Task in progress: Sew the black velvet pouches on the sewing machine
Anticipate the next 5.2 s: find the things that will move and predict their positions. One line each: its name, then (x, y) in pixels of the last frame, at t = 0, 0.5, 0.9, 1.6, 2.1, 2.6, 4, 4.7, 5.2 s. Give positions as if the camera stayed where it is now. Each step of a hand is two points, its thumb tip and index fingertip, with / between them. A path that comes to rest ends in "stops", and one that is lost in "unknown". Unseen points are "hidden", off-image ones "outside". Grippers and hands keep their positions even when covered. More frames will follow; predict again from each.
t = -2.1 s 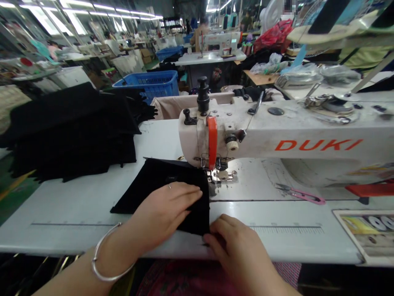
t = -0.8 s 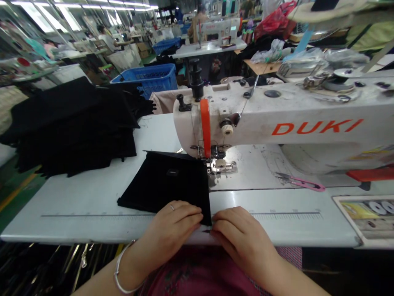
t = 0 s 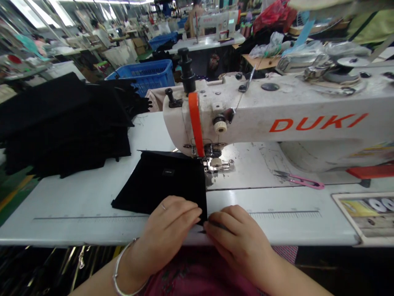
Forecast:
black velvet zip pouch: (165, 184) (166, 185) (165, 183) (165, 166) (165, 167) (165, 161) (158, 153) (177, 224) (171, 224)
left hand: (191, 218)/(201, 213) (197, 231)/(207, 225) (196, 231)/(207, 228) (195, 203)/(205, 203) (194, 203)/(204, 203) (195, 197)/(204, 196) (189, 167)/(202, 165) (198, 184)/(204, 174) (198, 198)/(203, 176)
right hand: (212, 234)/(202, 229) (214, 237)/(205, 233) (214, 236)/(201, 225) (213, 201)/(204, 200) (215, 195)/(207, 194) (212, 200)/(201, 196) (213, 184)/(205, 173) (210, 186)/(201, 180) (211, 195)/(202, 184)

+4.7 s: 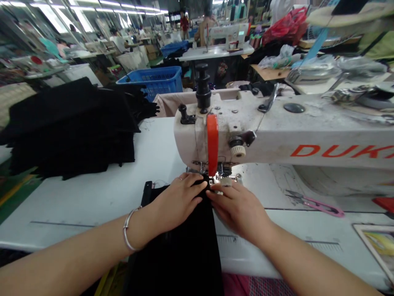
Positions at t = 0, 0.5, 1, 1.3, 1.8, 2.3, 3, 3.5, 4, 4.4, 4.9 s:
black velvet zip pouch: (177, 243) (171, 243) (174, 230) (173, 234) (175, 238) (176, 234) (175, 232) (173, 230) (175, 213) (178, 194) (180, 175)
left hand: (203, 198)/(209, 187) (202, 214)/(208, 189) (164, 282)/(182, 267) outside outside outside outside (198, 276)/(216, 253) (201, 261)/(214, 243) (200, 256)/(209, 253) (196, 220)/(209, 217)
right hand: (215, 202)/(206, 193) (216, 212)/(207, 199) (208, 288)/outside outside outside outside outside outside unknown

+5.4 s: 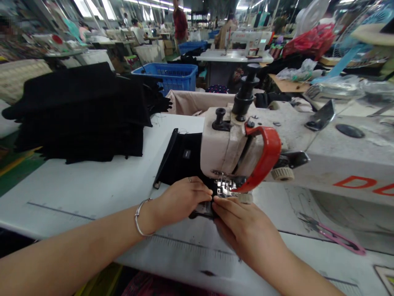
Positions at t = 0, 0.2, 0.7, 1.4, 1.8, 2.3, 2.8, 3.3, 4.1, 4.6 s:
black velvet zip pouch: (190, 162) (190, 156) (192, 150) (165, 173) (166, 236) (167, 227) (169, 223) (167, 222) (175, 177) (181, 162)
left hand: (205, 198)/(214, 198) (208, 187)/(215, 190) (209, 178)/(217, 182) (205, 202)/(212, 194) (198, 206)/(214, 194) (201, 225)/(215, 205) (203, 278)/(218, 251) (203, 278)/(219, 254) (210, 217)/(216, 206) (200, 203)/(209, 197)
right hand: (220, 217)/(211, 205) (220, 212)/(213, 198) (221, 209)/(213, 200) (221, 209)/(212, 200) (221, 212)/(212, 205) (224, 229)/(213, 222) (228, 261)/(225, 274) (229, 253)/(212, 246) (230, 209)/(214, 199) (234, 201)/(230, 200)

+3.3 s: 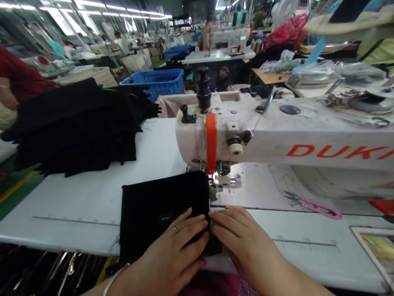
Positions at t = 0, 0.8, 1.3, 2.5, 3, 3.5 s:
black velvet zip pouch: (164, 215) (168, 176) (172, 161) (172, 164) (172, 161) (172, 160)
left hand: (201, 260)/(213, 237) (203, 207)/(209, 196) (194, 196)/(202, 189) (205, 188)/(208, 189) (205, 181)/(208, 181) (204, 180)/(208, 182)
right hand: (222, 235)/(207, 231) (222, 198)/(207, 190) (224, 190)/(221, 190) (215, 193)/(211, 194) (218, 188)/(211, 186) (219, 189)/(210, 184)

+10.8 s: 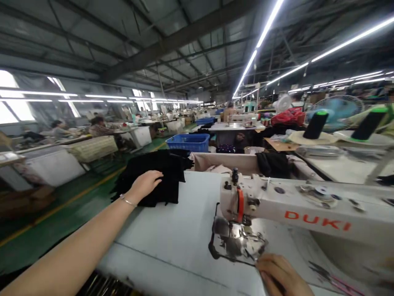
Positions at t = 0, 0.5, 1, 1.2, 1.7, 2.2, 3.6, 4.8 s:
black velvet zip pouch: (150, 167) (146, 148) (145, 242) (173, 262) outside outside outside (202, 243)
left hand: (163, 179)/(164, 175) (143, 149)/(143, 146) (141, 154)/(141, 146) (177, 204)/(181, 194) (196, 269)/(203, 254) (197, 266)/(199, 244) (199, 255)/(195, 255) (225, 240)/(235, 235)

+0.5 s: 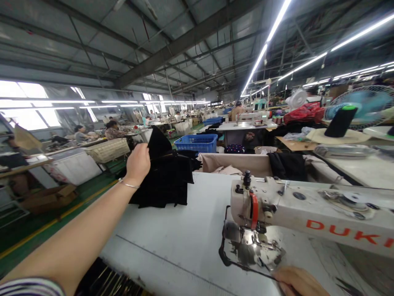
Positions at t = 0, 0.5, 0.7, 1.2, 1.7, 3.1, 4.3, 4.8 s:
black velvet zip pouch: (155, 150) (154, 246) (182, 269) outside outside outside (211, 248) (210, 246)
left hand: (152, 150)/(152, 148) (149, 157)/(150, 148) (185, 207)/(190, 197) (206, 277)/(213, 261) (208, 276)/(210, 251) (208, 261)/(204, 260) (236, 246)/(247, 241) (235, 244)/(246, 239)

